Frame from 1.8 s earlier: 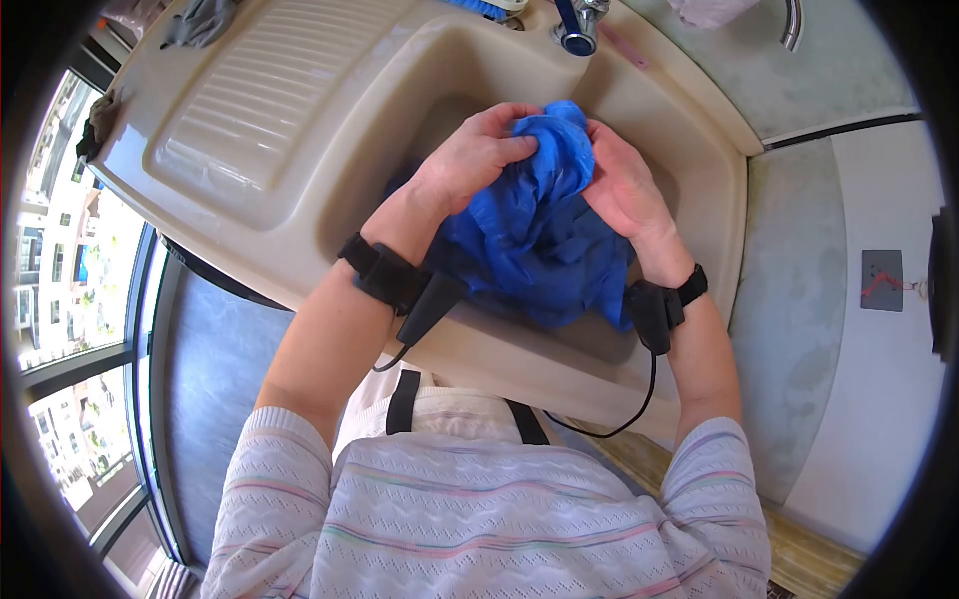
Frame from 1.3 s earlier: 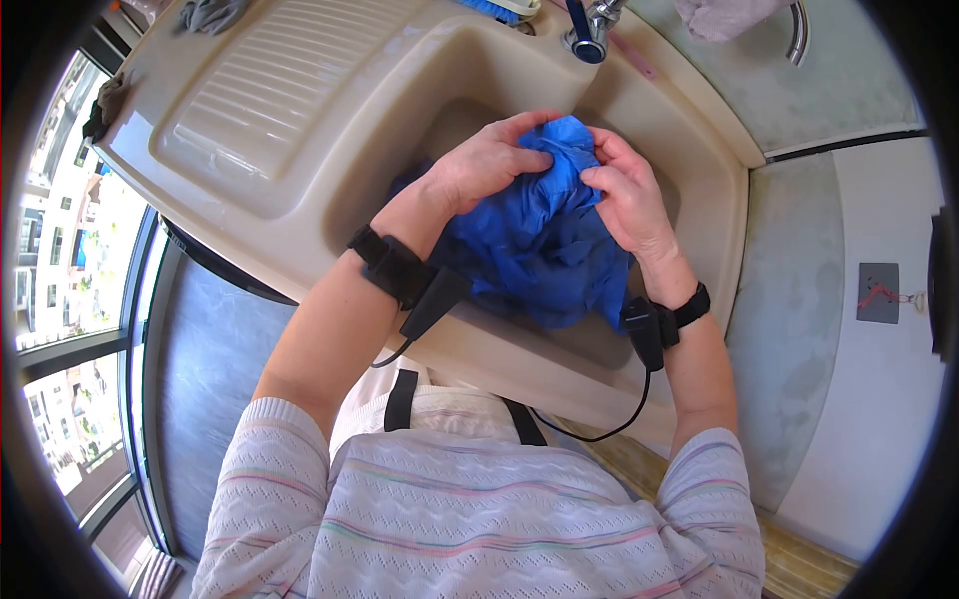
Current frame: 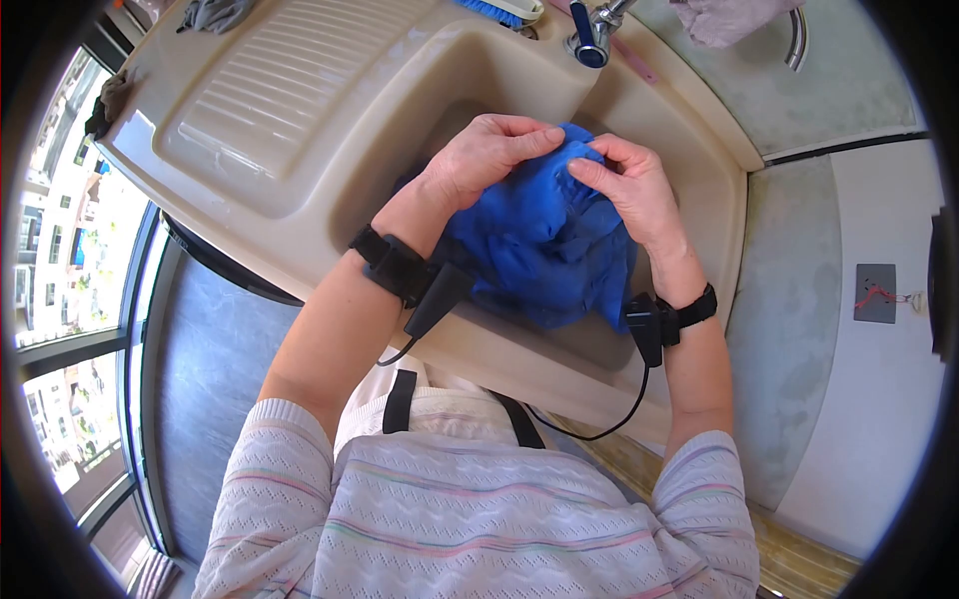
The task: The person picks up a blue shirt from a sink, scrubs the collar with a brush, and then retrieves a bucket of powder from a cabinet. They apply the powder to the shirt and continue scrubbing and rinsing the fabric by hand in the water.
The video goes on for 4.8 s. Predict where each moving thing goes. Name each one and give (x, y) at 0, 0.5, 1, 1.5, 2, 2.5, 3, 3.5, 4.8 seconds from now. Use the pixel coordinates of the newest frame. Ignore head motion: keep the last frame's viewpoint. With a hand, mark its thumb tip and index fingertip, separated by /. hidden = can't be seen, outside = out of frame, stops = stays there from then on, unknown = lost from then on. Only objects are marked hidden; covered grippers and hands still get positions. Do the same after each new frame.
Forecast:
blue shirt: (539, 235) (560, 224) (570, 220) (502, 174) (403, 144) (389, 118) stops
white cabinet door: hidden hidden hidden hidden hidden hidden (502, 387) (476, 381) (524, 410)
left hand: (560, 134)/(565, 145) (538, 175)/(537, 163) (542, 189)/(552, 165) (414, 158)/(439, 139) (261, 145)/(273, 108) (215, 204)/(222, 187) (391, 382)/(396, 374) (377, 420)/(382, 415) (356, 417)/(359, 416)
right hand: (574, 170)/(571, 160) (652, 167)/(647, 147) (703, 146)/(694, 122) outside (345, 42)/(365, 18) (355, 213)/(351, 154) (488, 406)/(485, 389) (456, 362)/(458, 357) (465, 388)/(462, 391)

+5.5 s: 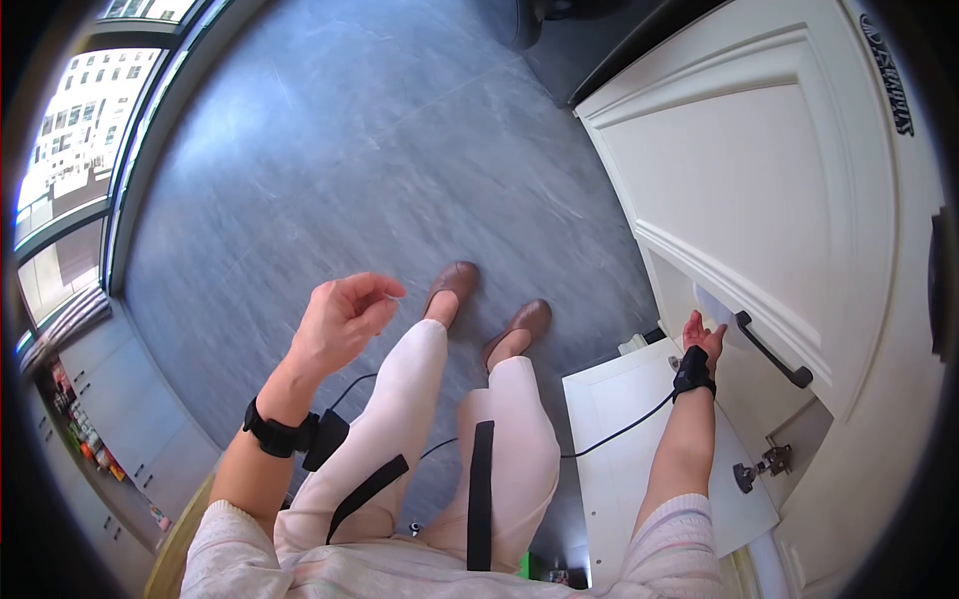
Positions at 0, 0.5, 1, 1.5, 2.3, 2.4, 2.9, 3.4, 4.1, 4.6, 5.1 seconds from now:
white plastic bucket of powder: (713, 305) (709, 304) (620, 333) (213, 364) hidden hidden hidden hidden hidden hidden hidden
left hand: (389, 302)/(396, 298) (401, 301)/(408, 297) (368, 383)/(379, 369) (72, 469)/(83, 350) unknown
right hand: (725, 324)/(703, 324) (726, 331)/(716, 322) (632, 390)/(622, 386) outside/(449, 577) unknown

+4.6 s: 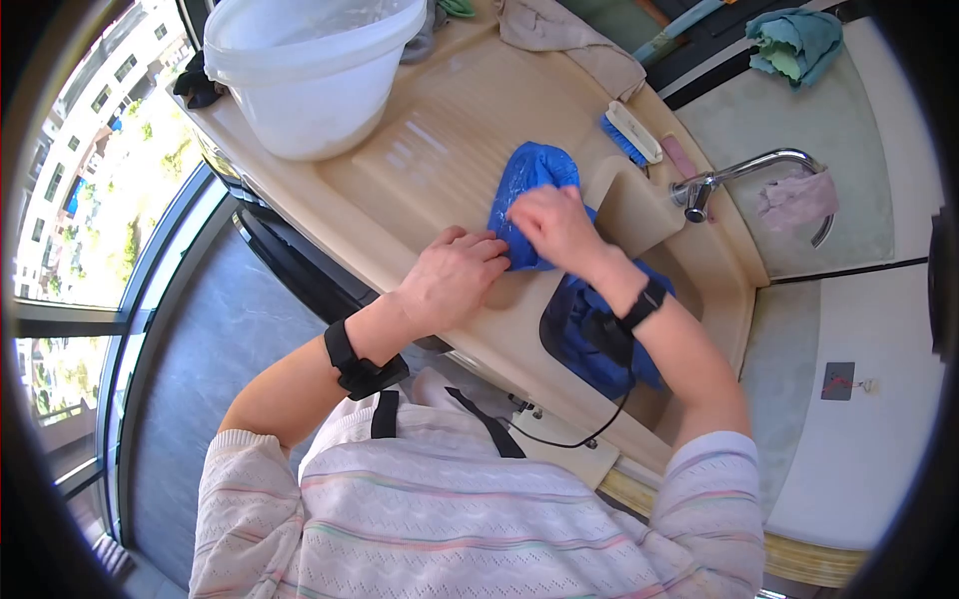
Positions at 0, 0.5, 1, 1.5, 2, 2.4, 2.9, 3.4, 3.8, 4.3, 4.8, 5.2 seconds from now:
blue shirt: (566, 247) (562, 247) (569, 252) (606, 283) (637, 342) (624, 334) (630, 331) (622, 334) (627, 334) (637, 337) (620, 334) (623, 340)
left hand: (484, 281)/(502, 263) (484, 279)/(500, 261) (482, 278)/(501, 260) (544, 262)/(549, 227) (679, 305)/(675, 303) (659, 274)/(658, 283) (645, 281)/(657, 293) (655, 283)/(658, 292) (690, 296)/(686, 304) (681, 295)/(677, 289) (652, 279)/(652, 292) (655, 280)/(666, 293)
right hand: (521, 222)/(516, 215) (527, 225)/(519, 212) (533, 151)/(537, 133) (639, 215)/(639, 211) (711, 348)/(711, 338) (679, 291)/(673, 294) (666, 286)/(659, 296) (666, 285)/(663, 299) (694, 286)/(683, 297) (703, 331)/(700, 327) (669, 281)/(663, 285) (669, 288)/(666, 296)

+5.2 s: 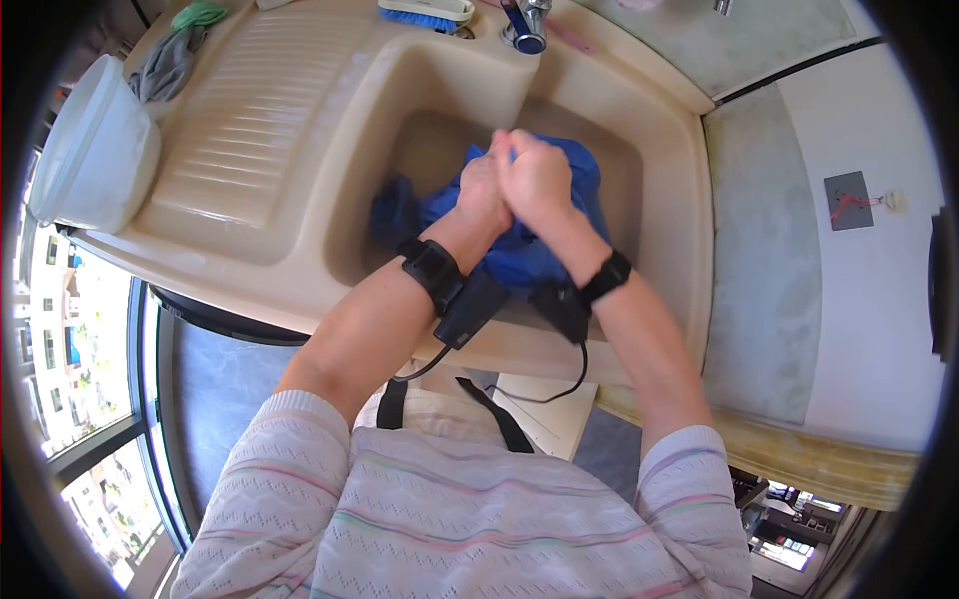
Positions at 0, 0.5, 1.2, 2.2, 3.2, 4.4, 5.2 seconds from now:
blue shirt: (517, 232) (525, 227) (539, 220) (538, 218) (535, 224) (528, 228) (525, 224)
left hand: (488, 142)/(512, 151) (508, 139)/(523, 157) (533, 149)/(531, 145) (512, 178)/(517, 185) (513, 127)/(526, 148) (512, 150)/(526, 161) (519, 180)/(511, 179)
right hand: (493, 141)/(505, 155) (519, 138)/(527, 151) (592, 148)/(583, 152) (500, 152)/(510, 173) (562, 163)/(555, 181) (519, 153)/(522, 170) (543, 180)/(547, 180)

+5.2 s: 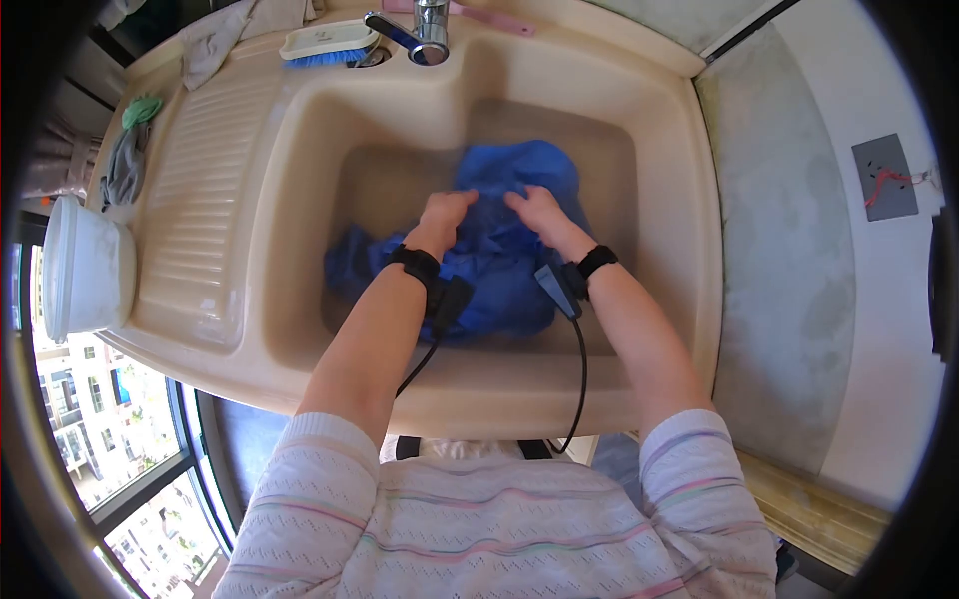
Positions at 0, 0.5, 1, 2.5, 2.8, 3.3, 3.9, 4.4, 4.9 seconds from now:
left hand: (478, 201)/(473, 199) (458, 204)/(453, 195) (468, 209)/(479, 201) (451, 153)/(487, 159) (511, 209)/(501, 201) (441, 166)/(455, 157) (413, 178)/(442, 174) (440, 174)/(464, 181) (460, 201)/(464, 214)
right hand: (505, 195)/(515, 191) (509, 200)/(524, 189) (432, 197)/(443, 191) (457, 161)/(468, 177) (522, 135)/(524, 152) (489, 154)/(481, 150) (382, 205)/(409, 212) (438, 162)/(451, 177) (498, 220)/(513, 214)

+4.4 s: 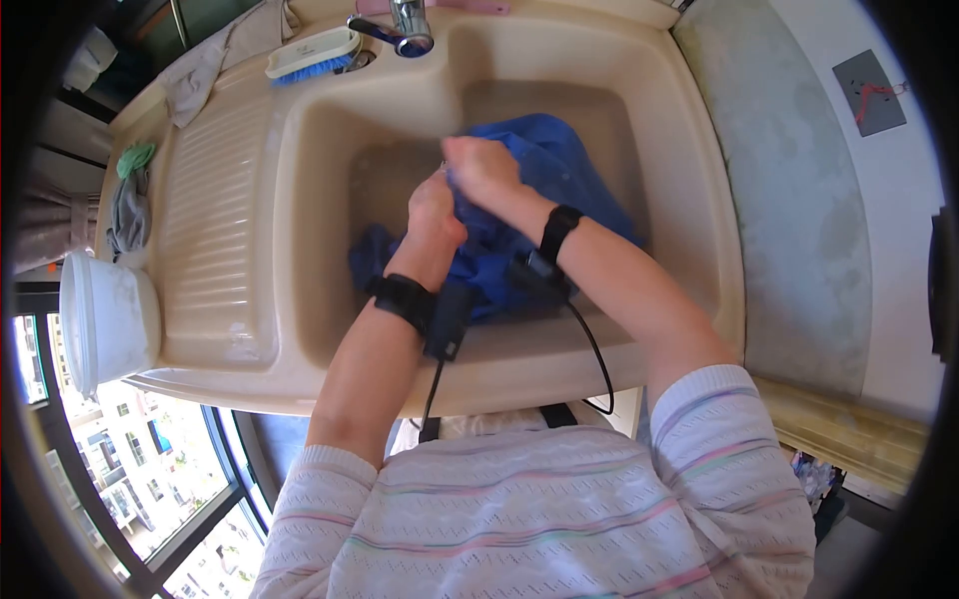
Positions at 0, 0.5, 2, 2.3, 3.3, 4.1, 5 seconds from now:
left hand: (445, 159)/(469, 161) (469, 182)/(475, 196) (464, 149)/(481, 164) (486, 163)/(475, 162) (448, 143)/(464, 155) (445, 156)/(457, 154) (446, 166)/(459, 166)
right hand: (442, 147)/(456, 160) (508, 195)/(521, 188) (489, 145)/(495, 162) (528, 130)/(521, 133) (482, 145)/(494, 163) (479, 148)/(468, 139) (440, 164)/(452, 175)

